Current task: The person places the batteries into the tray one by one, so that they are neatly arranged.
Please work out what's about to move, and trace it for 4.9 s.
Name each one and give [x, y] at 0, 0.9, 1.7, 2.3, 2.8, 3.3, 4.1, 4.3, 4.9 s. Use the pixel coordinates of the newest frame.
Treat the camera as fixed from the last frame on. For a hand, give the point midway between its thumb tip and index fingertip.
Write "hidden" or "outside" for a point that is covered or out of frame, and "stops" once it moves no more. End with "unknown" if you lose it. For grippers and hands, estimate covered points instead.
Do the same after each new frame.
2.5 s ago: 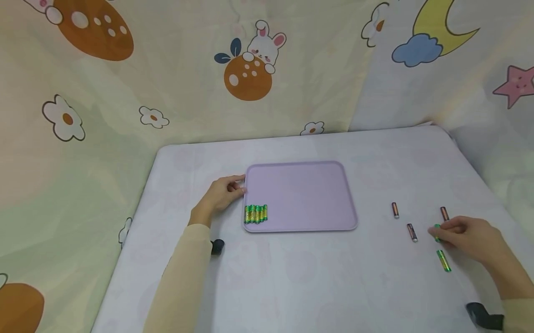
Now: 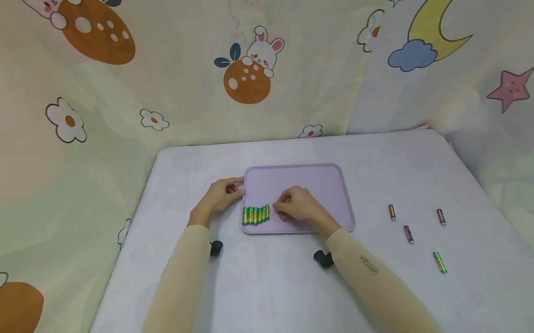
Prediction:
red and black battery: [441, 216] [441, 216] [441, 216] [433, 214] [427, 213] [375, 190] [305, 206] [291, 209] [273, 210]
right hand: [277, 209] [345, 187] [422, 190] unknown

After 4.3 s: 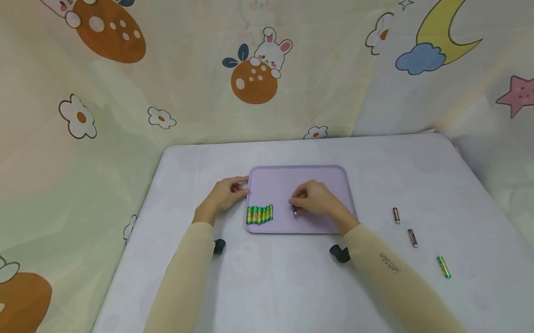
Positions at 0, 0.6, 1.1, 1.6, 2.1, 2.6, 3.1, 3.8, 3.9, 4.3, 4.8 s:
red and black battery: [295, 209] [277, 210] stops
red and black battery: [396, 216] [396, 216] [396, 216] [396, 216] [396, 216] [396, 216] [397, 216] [368, 206] [356, 203] [305, 205] [285, 212]
right hand: [294, 203] [279, 205] [292, 206] [344, 198] [384, 199] [400, 208] [399, 212] [366, 200] [355, 198] [307, 199] [285, 207]

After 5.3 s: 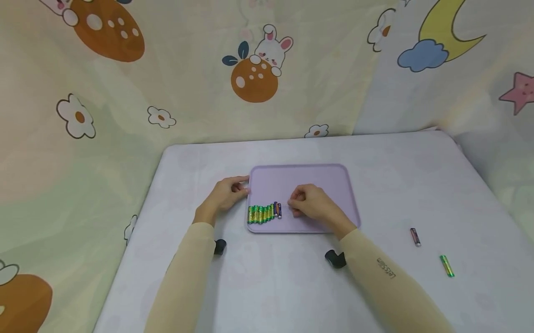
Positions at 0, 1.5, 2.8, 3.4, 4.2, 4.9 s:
red and black battery: [415, 237] [415, 237] [402, 228] [349, 209] [291, 212] [283, 210]
right hand: [293, 204] [401, 212] [401, 221] [350, 202] [294, 207] [295, 205]

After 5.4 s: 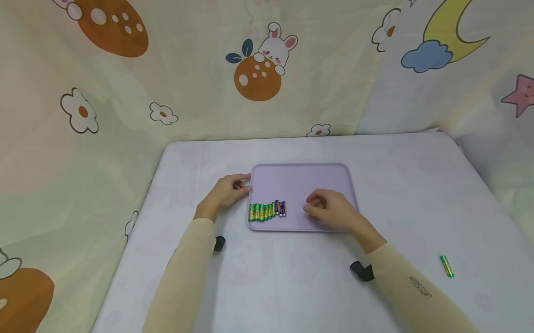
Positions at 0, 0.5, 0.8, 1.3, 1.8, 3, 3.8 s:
green and yellow battery: [446, 265] [446, 265] [446, 265] [446, 265] [446, 265] [414, 249] [329, 209]
right hand: [309, 208] [337, 211] [350, 214] [383, 223] [427, 239] [414, 241] [336, 204]

